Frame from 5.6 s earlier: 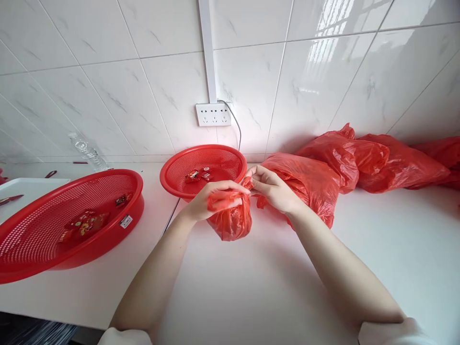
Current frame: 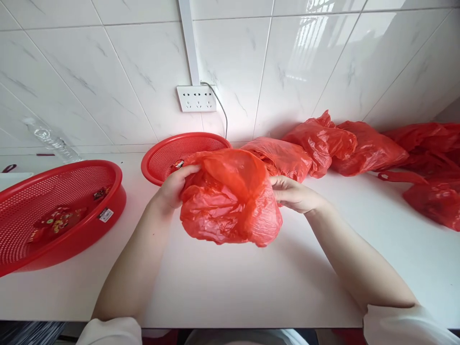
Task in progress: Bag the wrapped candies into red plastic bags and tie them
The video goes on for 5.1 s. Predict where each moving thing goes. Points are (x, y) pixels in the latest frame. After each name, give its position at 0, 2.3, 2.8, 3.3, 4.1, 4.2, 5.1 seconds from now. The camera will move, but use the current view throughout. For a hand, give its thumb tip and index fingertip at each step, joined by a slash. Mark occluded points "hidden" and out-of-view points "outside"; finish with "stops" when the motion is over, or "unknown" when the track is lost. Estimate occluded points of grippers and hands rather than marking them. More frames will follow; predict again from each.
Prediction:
red plastic bag: (230, 199) (242, 225) (239, 230) (235, 230) (223, 225) (223, 226) (219, 238)
left hand: (204, 165)/(214, 168) (214, 234)/(235, 221) (223, 209)/(233, 199) (220, 234)/(232, 214) (208, 240)/(215, 206) (207, 238)/(215, 209) (194, 201)/(197, 194)

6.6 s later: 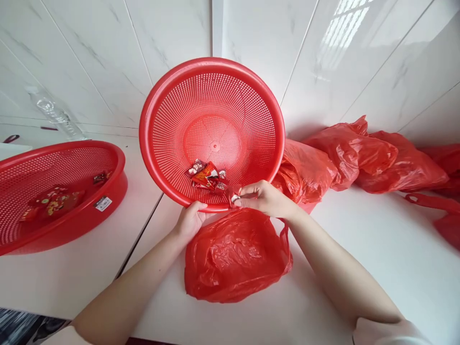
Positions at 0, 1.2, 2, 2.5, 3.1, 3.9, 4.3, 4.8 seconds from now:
red plastic bag: (236, 257) (236, 257) (236, 257) (236, 257) (235, 232) (236, 240) stops
red plastic colander basket: (214, 141) (216, 140) (226, 143) (217, 142) (199, 128) (226, 143) (216, 140) (216, 138)
red candy with round white label: (234, 198) (223, 233) stops
pink and white wrapped candy: (222, 174) (222, 174) (232, 191) (241, 236) (241, 220) stops
orange-red snack packet: (206, 173) (206, 173) (206, 173) (206, 173) (206, 173) (217, 195) (235, 192) (235, 185)
left hand: (209, 204)/(220, 198) (210, 205)/(221, 198) (209, 209)/(220, 200) (204, 204)/(212, 198) (198, 197)/(205, 185) (209, 210)/(218, 199) (204, 204)/(216, 194) (205, 204)/(215, 194)
right hand: (237, 206)/(235, 209) (237, 231)/(231, 237) (228, 211)/(228, 175) (236, 224)/(226, 226) (239, 207)/(231, 208) (221, 229)/(214, 195) (230, 197)/(225, 195) (240, 182)/(235, 188)

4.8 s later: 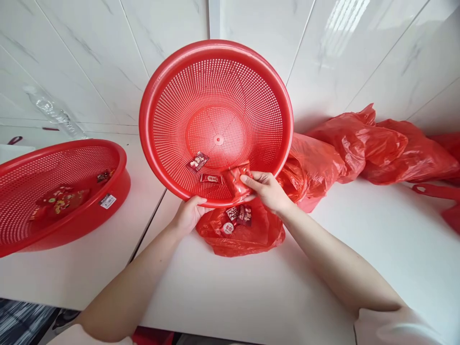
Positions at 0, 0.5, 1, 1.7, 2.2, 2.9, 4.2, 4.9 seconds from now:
red plastic colander basket: (217, 132) (219, 132) (215, 132) (219, 131) (218, 130) (212, 123) (209, 126) (208, 114)
orange-red snack packet: (238, 179) (246, 172) (245, 217) (248, 229) (248, 229) (248, 229) (248, 229) hidden
small red candy bar: (211, 178) (211, 178) (211, 178) (220, 199) (237, 191) (240, 216) hidden hidden
dark red and white patterned candy: (198, 161) (198, 161) (198, 161) (198, 161) (198, 161) (198, 161) (241, 211) (237, 231)
left hand: (208, 199)/(218, 189) (208, 199)/(218, 188) (208, 198)/(218, 189) (210, 200)/(222, 192) (207, 198)/(217, 188) (204, 196)/(213, 187) (199, 193)/(203, 190) (199, 195)/(210, 191)
right hand: (243, 177)/(237, 182) (241, 185)/(237, 174) (255, 213)/(250, 207) (230, 200)/(224, 196) (237, 195)/(231, 174) (239, 225)/(226, 213) (234, 206)/(234, 210) (255, 176)/(260, 164)

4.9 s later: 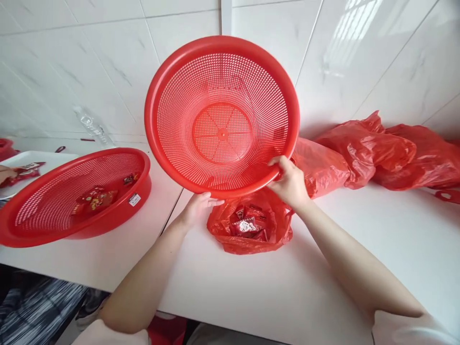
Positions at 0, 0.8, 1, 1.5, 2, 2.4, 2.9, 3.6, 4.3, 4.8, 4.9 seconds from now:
red plastic bag: (249, 227) (249, 227) (249, 227) (249, 227) (249, 227) (249, 227) (244, 226) (279, 229) (272, 225) (262, 216) (263, 213)
red plastic colander basket: (223, 125) (389, 20) (367, 21) (155, 141) (26, 260) (77, 204) (66, 207) stops
red plastic colander basket with label: (78, 196) (93, 184) (183, 157) (191, 157) (200, 156) (197, 159) (205, 153) stops
left hand: (213, 193)/(223, 190) (151, 186)/(155, 175) (184, 182)/(192, 173) (203, 191)/(202, 182) (215, 196)/(225, 189) (213, 196)/(226, 189) (214, 207)/(207, 210) (210, 180)/(205, 183) (278, 186)/(270, 186) (257, 156)/(261, 177) (249, 152)/(257, 168)
right hand: (264, 178)/(268, 166) (418, 112)/(454, 99) (384, 127)/(425, 107) (275, 175)/(285, 156) (128, 238)/(139, 214) (126, 212)/(133, 194) (214, 228)/(210, 219) (321, 168)/(318, 167) (275, 177)/(261, 167) (274, 182)/(276, 170) (274, 188)/(273, 181)

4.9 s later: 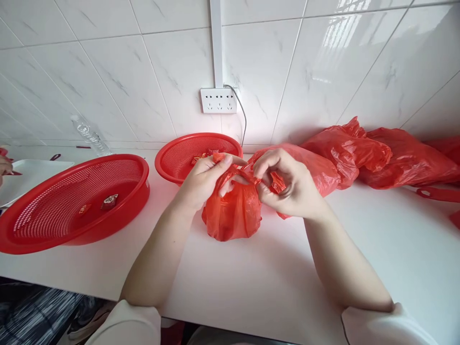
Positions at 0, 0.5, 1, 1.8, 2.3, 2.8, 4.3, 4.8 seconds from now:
red plastic bag: (232, 209) hidden hidden (258, 240) (268, 241) outside outside outside
red plastic bag: hidden hidden hidden hidden hidden hidden (220, 198) (243, 220)
left hand: (235, 158)/(244, 172) (219, 176)/(231, 183) (222, 181)/(231, 182) (215, 184)/(213, 195) (219, 177)/(221, 171) (217, 177)/(218, 171) (231, 157)/(233, 170) (211, 162)/(205, 175)
right hand: (259, 190)/(257, 183) (242, 173)/(230, 158) (246, 187)/(252, 190) (302, 179)/(315, 191) (275, 225)/(257, 218) outside (267, 200)/(258, 189) (272, 196)/(262, 197)

